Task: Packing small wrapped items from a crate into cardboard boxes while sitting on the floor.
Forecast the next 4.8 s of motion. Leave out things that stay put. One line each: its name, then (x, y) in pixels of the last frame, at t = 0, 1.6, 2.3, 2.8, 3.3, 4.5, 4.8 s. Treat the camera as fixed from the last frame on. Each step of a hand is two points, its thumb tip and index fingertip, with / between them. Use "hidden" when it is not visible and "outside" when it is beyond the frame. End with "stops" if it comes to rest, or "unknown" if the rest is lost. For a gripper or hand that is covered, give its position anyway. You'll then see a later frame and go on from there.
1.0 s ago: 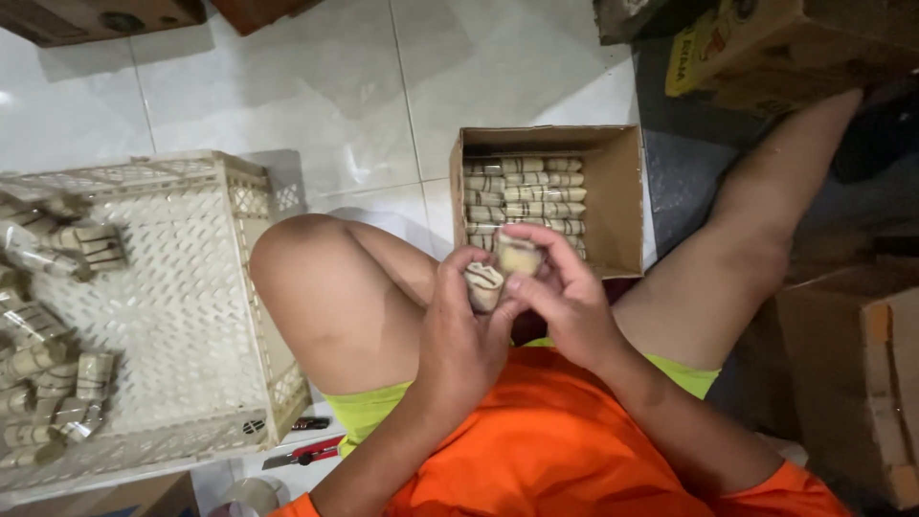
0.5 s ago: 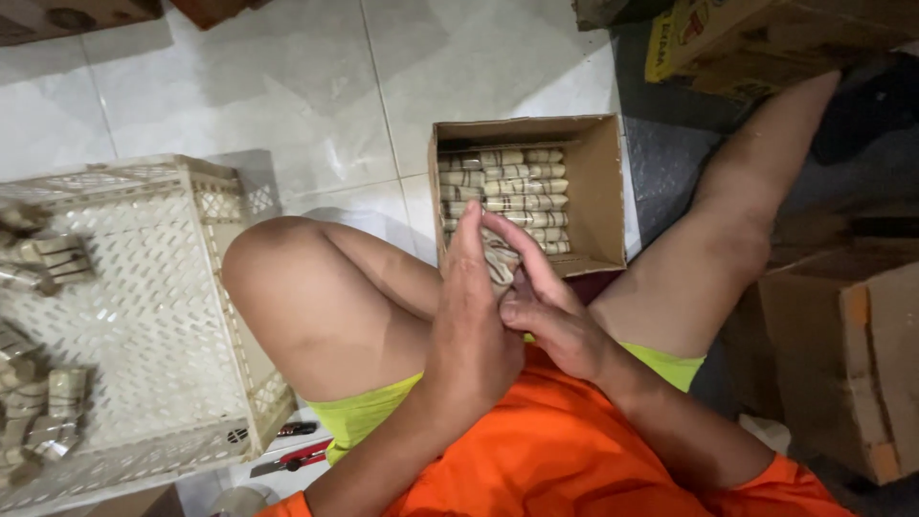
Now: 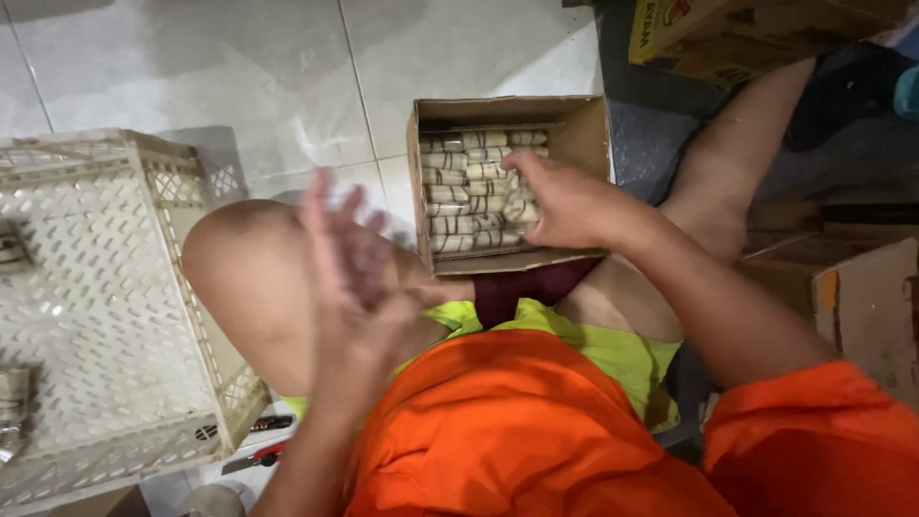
bunch of wrapped striped cream rolls: hidden (69, 381) (394, 286) (406, 273) (511, 227) (530, 162) (536, 155)
bunch of wrapped striped cream rolls: hidden outside outside outside outside (125, 308) (203, 239)
left hand: (420, 292)/(318, 168) (82, 405)/(55, 390) (428, 296)/(375, 264) (438, 363)/(347, 263) (53, 375)/outside (109, 355)/(100, 335) (203, 273)/(189, 181)
right hand: (532, 239)/(505, 171) (545, 215)/(540, 168) (399, 314)/(392, 253) (417, 299)/(405, 235) (528, 232)/(495, 197) (542, 171)/(529, 160) (547, 183)/(525, 163)

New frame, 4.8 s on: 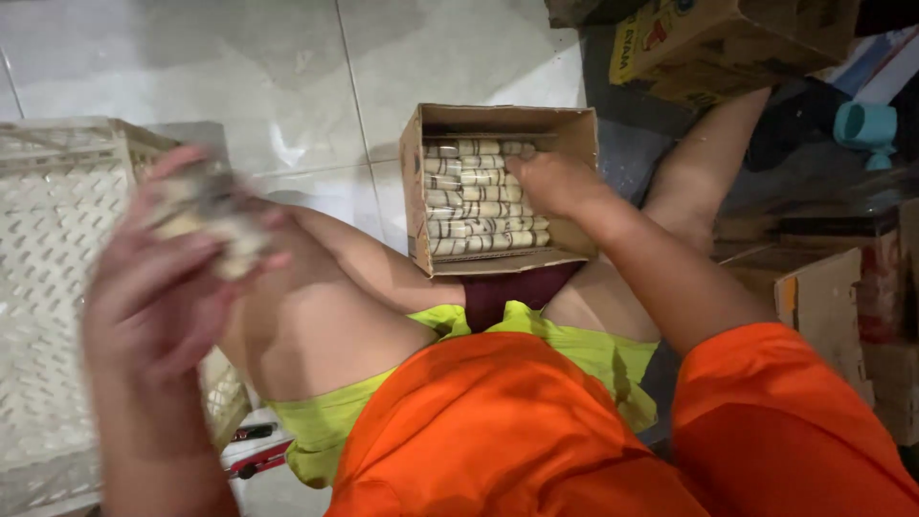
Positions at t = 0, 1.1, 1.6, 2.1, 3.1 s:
bunch of wrapped striped cream rolls: (210, 218) (524, 159) (544, 119) (538, 156) hidden
left hand: (209, 251)/(198, 160) (509, 175)/(523, 141) (562, 129)/(530, 105) (557, 179)/(522, 129) (477, 129)/(435, 84)
right hand: (533, 187)/(512, 169) (528, 210)/(522, 178) (544, 166)/(555, 98) (548, 189)/(541, 117) (537, 179)/(528, 138)

